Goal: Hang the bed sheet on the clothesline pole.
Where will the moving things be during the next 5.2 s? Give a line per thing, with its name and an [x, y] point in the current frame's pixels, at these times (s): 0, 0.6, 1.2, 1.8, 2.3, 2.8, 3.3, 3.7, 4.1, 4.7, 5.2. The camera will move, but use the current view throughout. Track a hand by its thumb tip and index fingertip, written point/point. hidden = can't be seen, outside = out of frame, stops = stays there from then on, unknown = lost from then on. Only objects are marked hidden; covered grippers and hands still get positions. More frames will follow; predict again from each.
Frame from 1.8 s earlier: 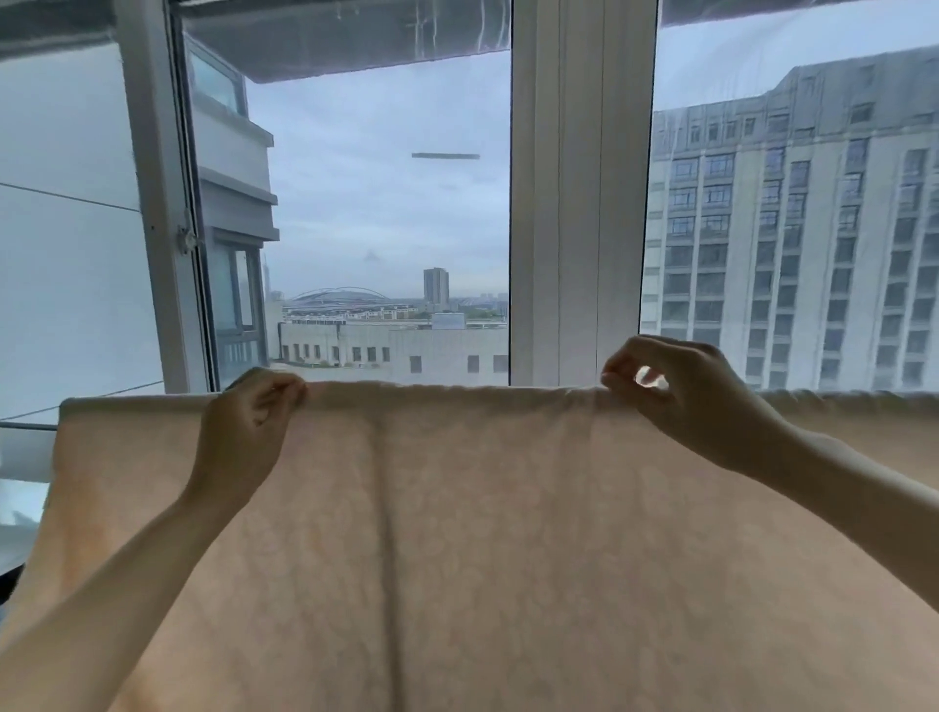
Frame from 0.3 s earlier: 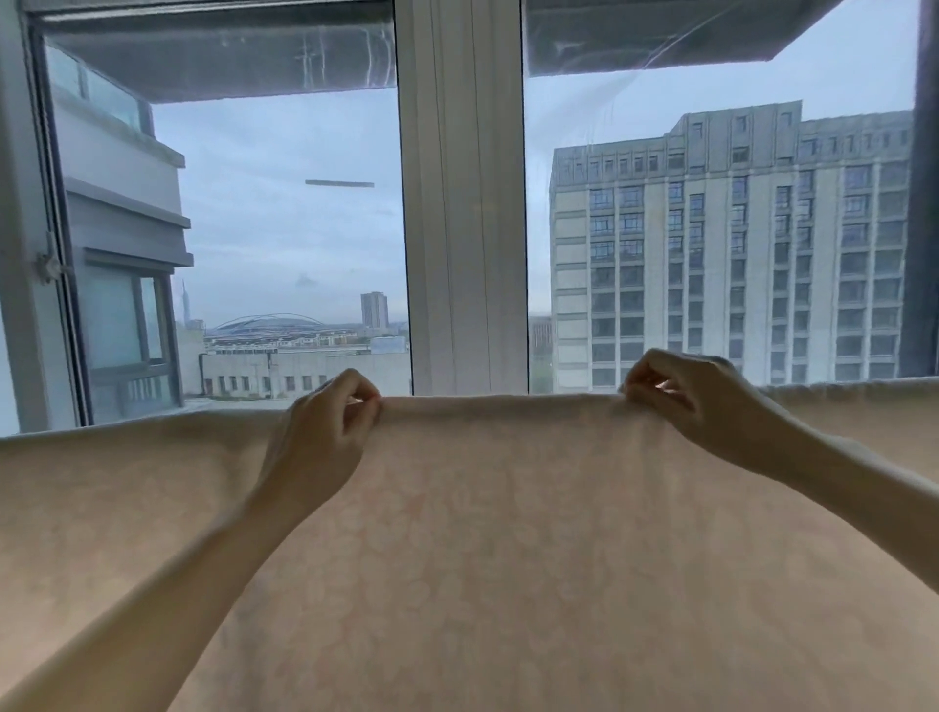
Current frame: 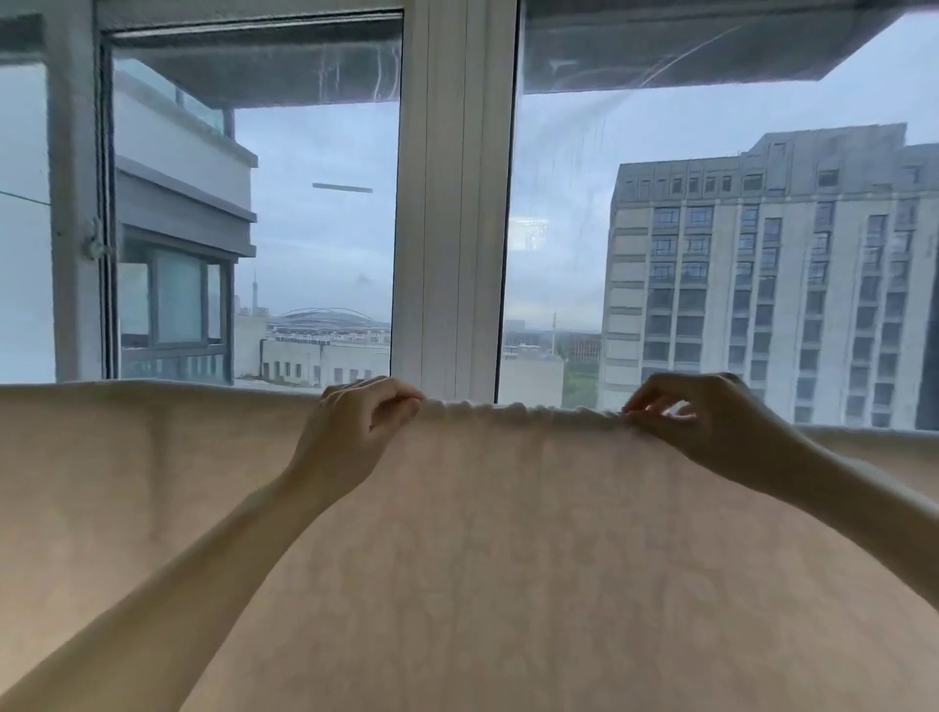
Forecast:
peach patterned bed sheet: [499, 565] [624, 583] [634, 596] [724, 595] outside outside outside outside outside outside outside
left hand: [417, 400]/[423, 402] [536, 406]/[551, 409] [513, 401]/[523, 405] [713, 408]/[682, 417] outside outside outside outside outside outside outside
right hand: [626, 424]/[623, 417] [706, 422]/[698, 418] [777, 422]/[769, 416] [862, 404]/[855, 402] outside outside outside outside outside outside outside

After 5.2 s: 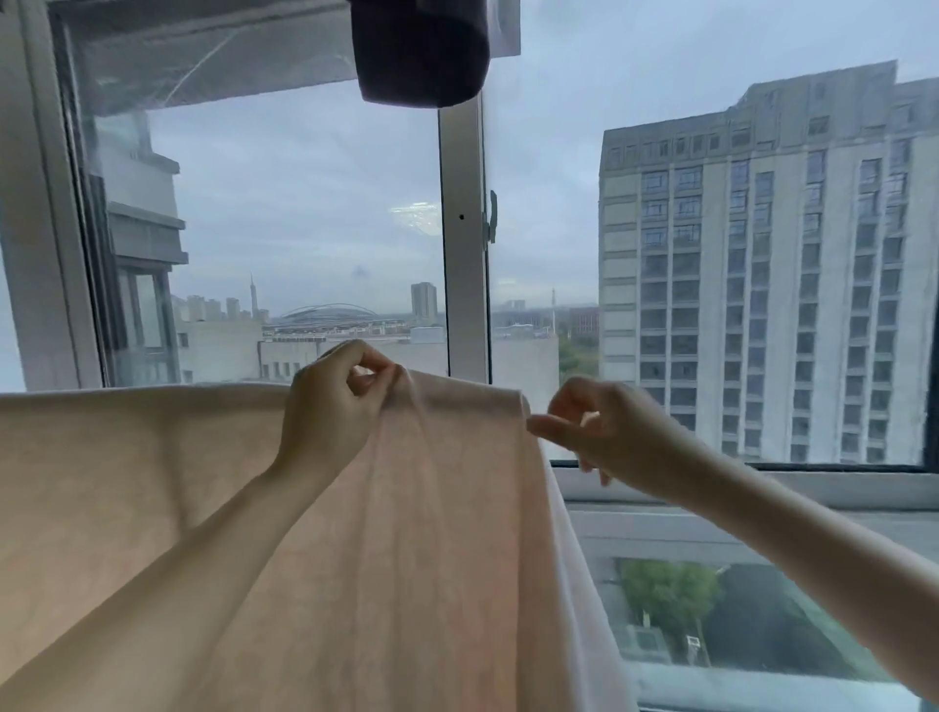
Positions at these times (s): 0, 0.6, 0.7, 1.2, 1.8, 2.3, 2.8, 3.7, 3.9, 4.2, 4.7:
peach patterned bed sheet: [330, 558] [324, 560] [333, 553] [308, 550] [155, 551] outside outside outside outside outside outside
left hand: [394, 368]/[388, 378] [378, 366]/[377, 377] [376, 358]/[374, 368] [375, 384]/[382, 390] [198, 390]/[216, 390] [7, 404]/[45, 392] outside outside outside outside outside
right hand: [530, 427]/[550, 438] [555, 436]/[554, 446] [584, 387]/[567, 392] [539, 403]/[535, 425] [318, 402]/[343, 397] [87, 407]/[146, 398] [40, 417]/[55, 408] outside outside outside outside

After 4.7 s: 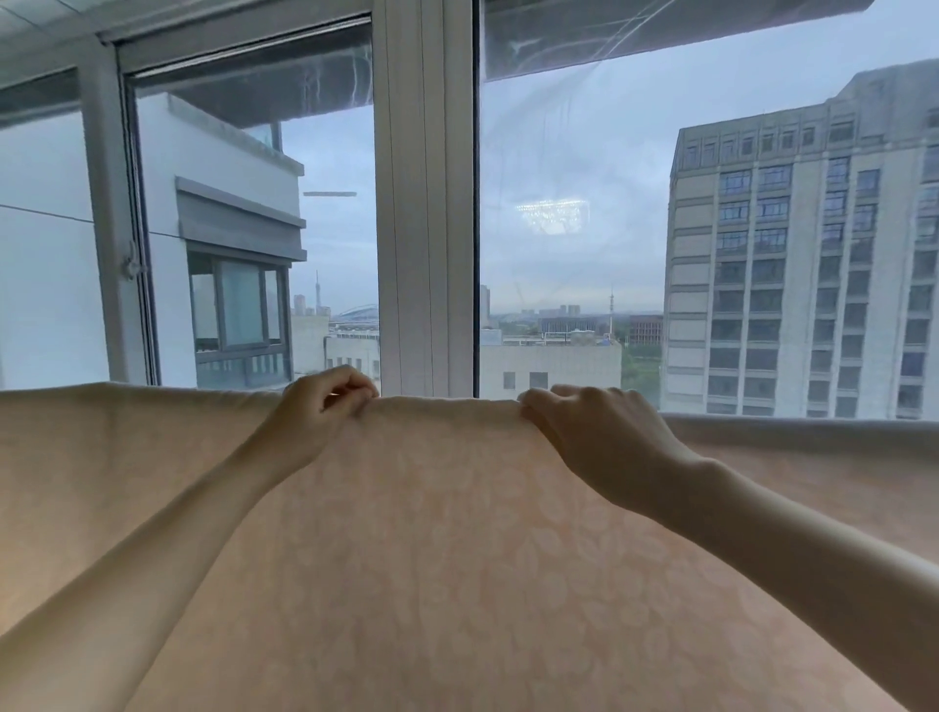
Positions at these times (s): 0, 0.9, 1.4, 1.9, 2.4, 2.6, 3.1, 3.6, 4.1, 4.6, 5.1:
peach patterned bed sheet: [462, 565] [422, 545] [310, 537] [210, 531] [193, 534] [201, 526] [188, 520] [191, 498] [115, 499] [70, 503] [14, 488]
left hand: [368, 391]/[380, 397] [309, 388]/[315, 385] [225, 414]/[232, 399] [127, 403]/[131, 389] [122, 386]/[129, 382] [121, 385]/[129, 384] [101, 373]/[106, 374] [44, 390]/[60, 396] outside outside outside
right hand: [527, 404]/[523, 403] [425, 418]/[437, 402] [315, 408]/[326, 393] [224, 405]/[253, 401] [188, 402]/[211, 395] [187, 403]/[212, 391] [184, 402]/[202, 388] [148, 400]/[168, 389] [84, 393]/[106, 392] [54, 397]/[75, 392] outside/[13, 398]

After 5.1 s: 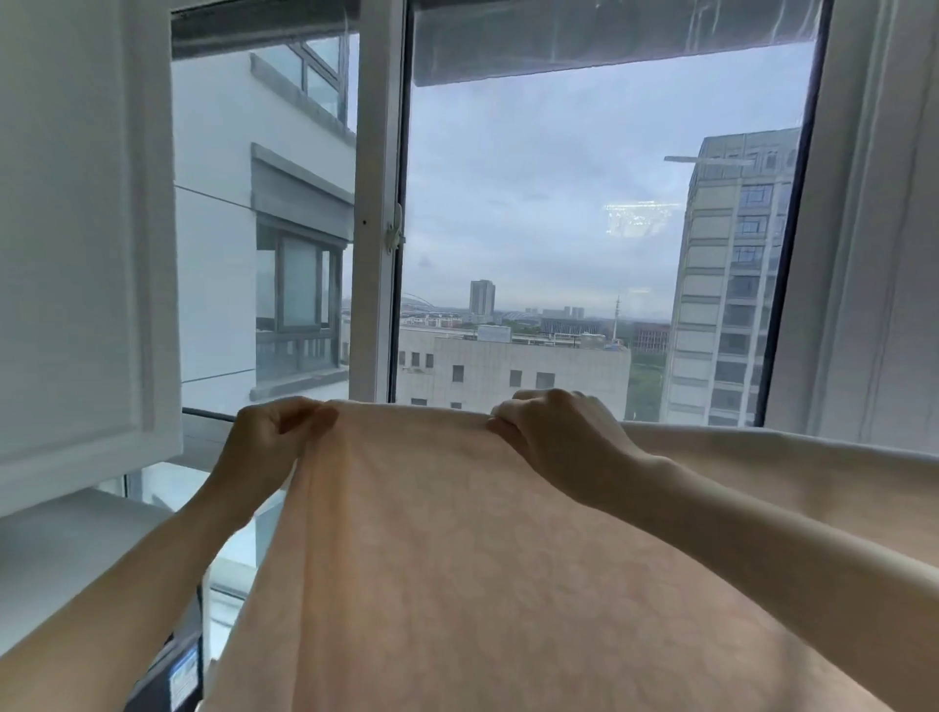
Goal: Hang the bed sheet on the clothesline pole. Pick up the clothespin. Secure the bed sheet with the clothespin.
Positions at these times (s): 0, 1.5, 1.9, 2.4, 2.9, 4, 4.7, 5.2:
peach patterned bed sheet: [565, 587] [694, 704] stops
left hand: [334, 406]/[342, 407] outside outside unknown
right hand: [486, 414]/[507, 431] outside outside outside outside outside outside outside

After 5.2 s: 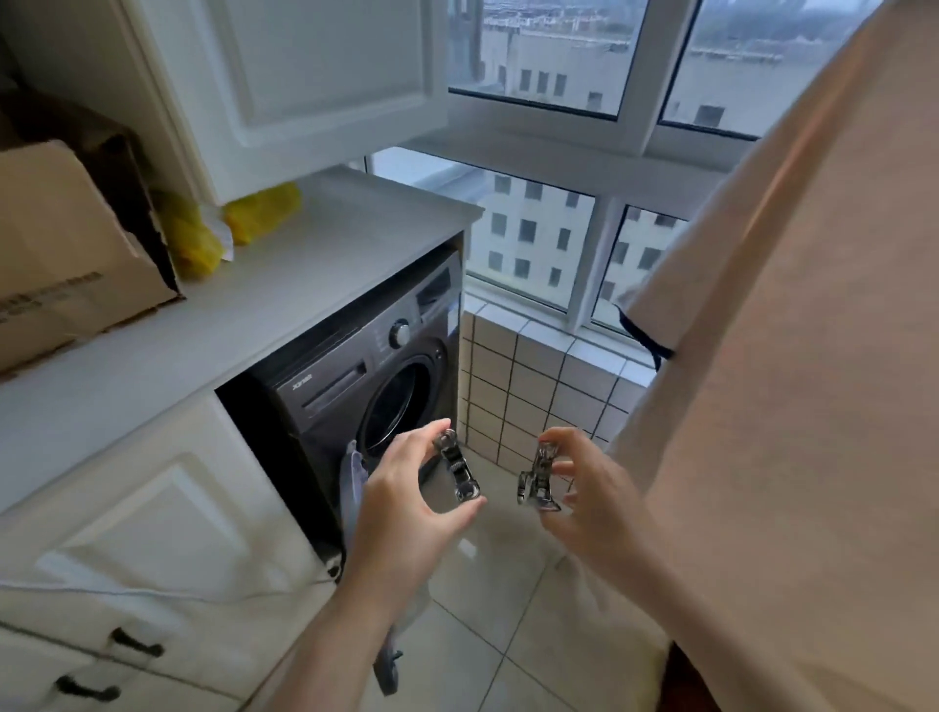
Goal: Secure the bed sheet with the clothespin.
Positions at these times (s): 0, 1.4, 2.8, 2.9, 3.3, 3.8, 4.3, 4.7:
metal clothespin: [456, 465] outside outside outside outside outside hidden hidden
metal clothespin: [538, 477] outside outside outside outside outside hidden hidden
left hand: [483, 504]/[456, 421] outside outside outside outside outside unknown
right hand: [537, 506]/[535, 443] outside outside outside outside outside unknown

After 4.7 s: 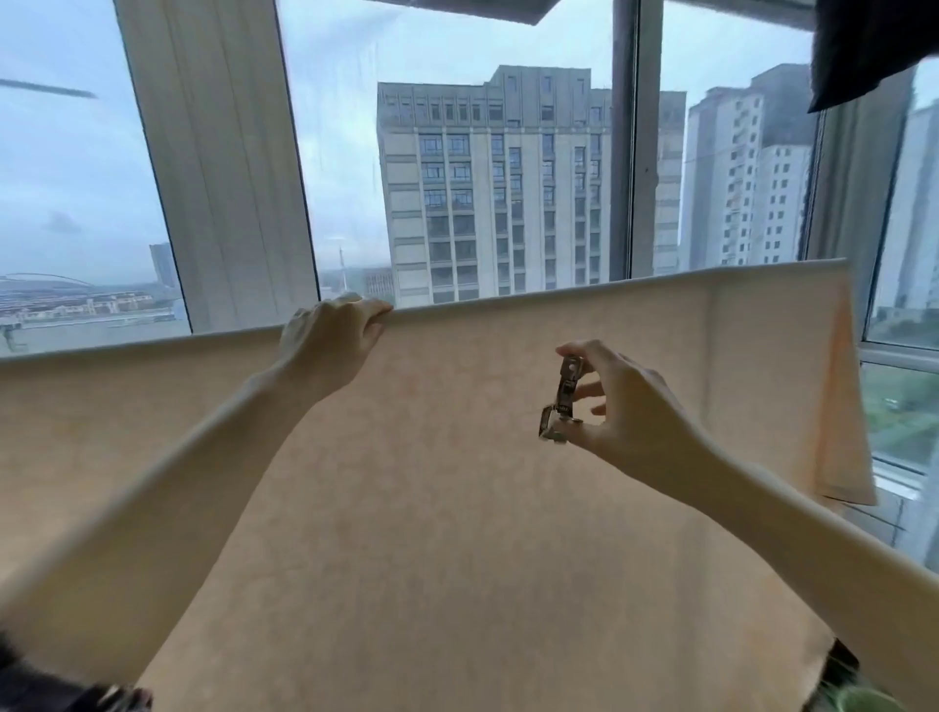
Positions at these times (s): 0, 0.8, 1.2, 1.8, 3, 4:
metal clothespin: [562, 399] [745, 310] [828, 295] [893, 269] [791, 251] [840, 241]
left hand: [386, 317]/[392, 302] [655, 276]/[648, 270] [733, 263]/[718, 267] [782, 260]/[761, 256] [762, 275]/[746, 270] [737, 278]/[736, 262]
right hand: [542, 426]/[552, 345] [727, 330]/[738, 272] [819, 312]/[824, 268] [889, 289]/[880, 245] [793, 261]/[785, 237] [859, 247]/[850, 213]

